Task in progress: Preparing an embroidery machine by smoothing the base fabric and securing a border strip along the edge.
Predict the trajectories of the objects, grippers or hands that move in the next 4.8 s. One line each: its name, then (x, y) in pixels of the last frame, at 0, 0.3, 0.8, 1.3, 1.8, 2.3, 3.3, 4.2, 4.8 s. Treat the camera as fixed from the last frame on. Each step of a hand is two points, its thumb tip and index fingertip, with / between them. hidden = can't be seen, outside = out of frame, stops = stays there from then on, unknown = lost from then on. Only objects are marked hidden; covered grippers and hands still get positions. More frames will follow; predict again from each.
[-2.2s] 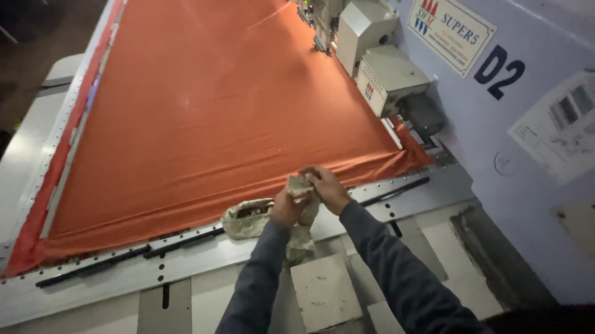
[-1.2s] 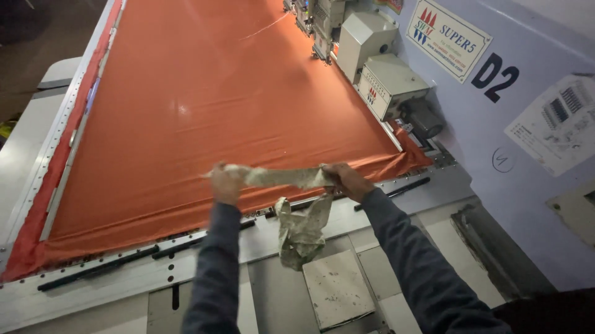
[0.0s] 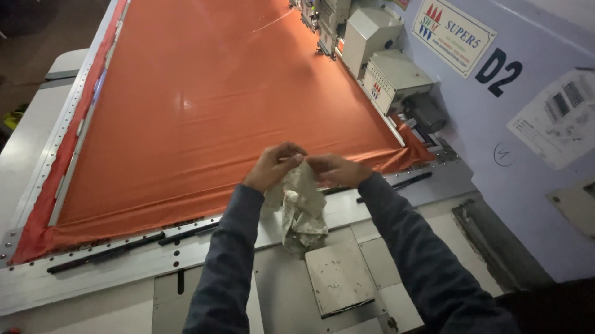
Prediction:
long beige cloth strip: (301, 202) (298, 202) (298, 196) (310, 198) (314, 194) (306, 185) (200, 152) (252, 147) (263, 145)
left hand: (303, 156)/(305, 152) (286, 154)/(290, 149) (256, 146)/(256, 143) (305, 224)/(309, 216) (309, 193)/(302, 179) (302, 133)/(301, 137) (97, 154)/(113, 160) (244, 130)/(243, 135) (220, 141)/(211, 147)
right hand: (317, 178)/(293, 168) (308, 187)/(301, 181) (310, 192)/(299, 180) (325, 148)/(322, 142) (324, 146)/(323, 142) (306, 151)/(306, 142) (338, 146)/(341, 152) (327, 151)/(323, 148) (367, 133)/(366, 134)

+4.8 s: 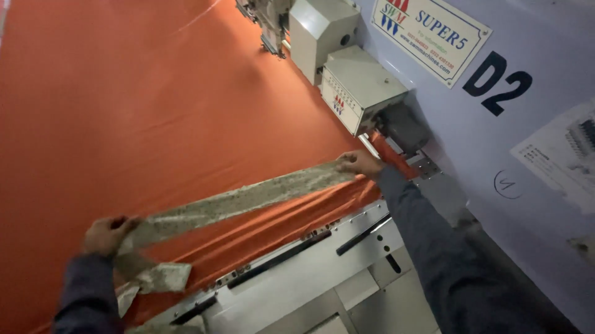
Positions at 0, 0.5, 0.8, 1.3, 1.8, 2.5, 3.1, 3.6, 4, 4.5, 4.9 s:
long beige cloth strip: (200, 213) (252, 215) (262, 217) (261, 217) (237, 230) (224, 236) (213, 242) (194, 255) (187, 258) (189, 255) (211, 245)
left hand: (138, 218)/(132, 223) (214, 227)/(211, 235) (223, 229)/(221, 235) (231, 226)/(222, 230) (201, 240)/(200, 237) (186, 245)/(184, 247) (168, 259)/(168, 258) (159, 264)/(155, 267) (124, 273)/(126, 274) (83, 279)/(75, 288) (95, 272)/(90, 276)
right hand: (334, 169)/(333, 168) (368, 161)/(370, 161) (371, 160)/(374, 160) (378, 158)/(384, 154) (339, 185)/(349, 167) (292, 218)/(292, 198) (263, 237)/(265, 218) (193, 273)/(197, 244) (185, 281)/(194, 252) (189, 279)/(193, 251) (156, 287)/(156, 258)

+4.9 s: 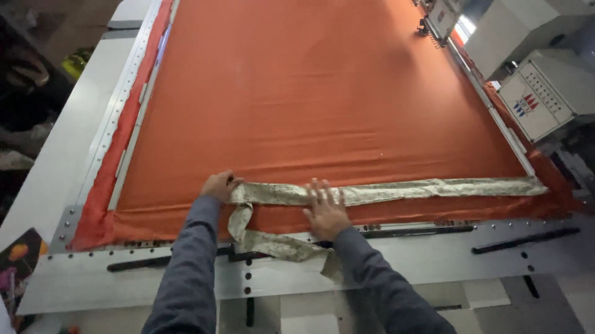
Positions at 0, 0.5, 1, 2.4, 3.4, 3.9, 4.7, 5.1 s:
long beige cloth strip: (349, 196) (293, 197) (292, 197) (274, 198) (279, 198) (276, 198) (267, 200) (266, 200)
left hand: (240, 180)/(234, 182) (197, 188)/(185, 194) (213, 179)/(207, 179) (149, 193)/(149, 203) (161, 210)/(154, 196) (129, 208)/(133, 203) (90, 205)/(95, 201) (91, 196)/(89, 194)
right hand: (303, 210)/(305, 187) (274, 214)/(285, 193) (238, 216)/(242, 191) (232, 218)/(240, 197) (224, 217)/(233, 194) (196, 226)/(206, 203) (165, 228)/(174, 206) (165, 230)/(169, 206)

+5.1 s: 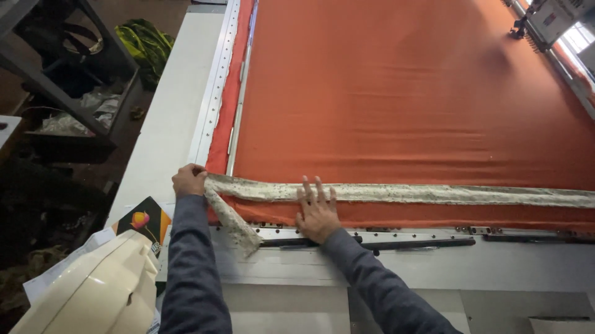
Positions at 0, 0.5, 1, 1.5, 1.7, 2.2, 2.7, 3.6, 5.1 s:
left hand: (204, 173)/(203, 170) (203, 171)/(201, 163) (196, 177)/(195, 170) (206, 174)/(204, 167) (209, 174)/(205, 167) (230, 185)/(208, 168) (221, 186)/(216, 176) (230, 189)/(233, 184) (233, 186)/(226, 186)
right hand: (299, 214)/(298, 190) (263, 218)/(263, 192) (266, 224)/(259, 194) (231, 217)/(242, 207) (237, 212)/(241, 207) (260, 165)/(261, 159) (296, 140)/(291, 135) (331, 176)/(333, 182) (345, 187)/(349, 186)

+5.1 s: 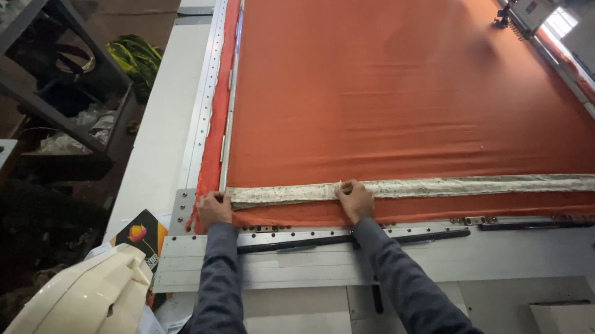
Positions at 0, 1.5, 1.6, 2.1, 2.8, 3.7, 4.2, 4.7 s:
long beige cloth strip: (395, 188) (403, 189) (407, 188) (441, 190) stops
left hand: (228, 195)/(220, 196) (296, 202)/(281, 185) (325, 202)/(318, 182) (515, 212)/(498, 194) (594, 210)/(586, 198) (592, 218)/(583, 211) (580, 217)/(589, 198) outside/(592, 213)
right hand: (338, 190)/(342, 188) (437, 203)/(444, 183) (460, 204)/(463, 184) (549, 201)/(550, 186) outside outside outside outside

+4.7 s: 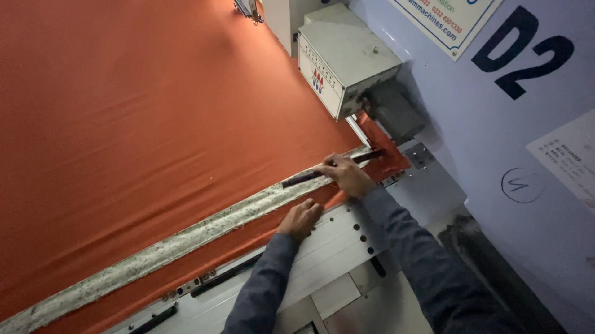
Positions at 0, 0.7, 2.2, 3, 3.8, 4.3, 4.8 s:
black clamp bar: (234, 271) (234, 271) (234, 271) (234, 271) (234, 271) (234, 271) (264, 255)
left hand: (322, 216)/(320, 211) (322, 215)/(319, 214) (315, 164)/(298, 147) (309, 164)/(294, 147) (314, 164)/(305, 150) (245, 249)/(243, 238) (226, 248)/(229, 244)
right hand: (322, 175)/(317, 169) (318, 179)/(306, 175) (321, 176)/(311, 177) (324, 155)/(333, 162) (322, 152)/(331, 132) (306, 168)/(309, 148) (267, 254)/(267, 249)

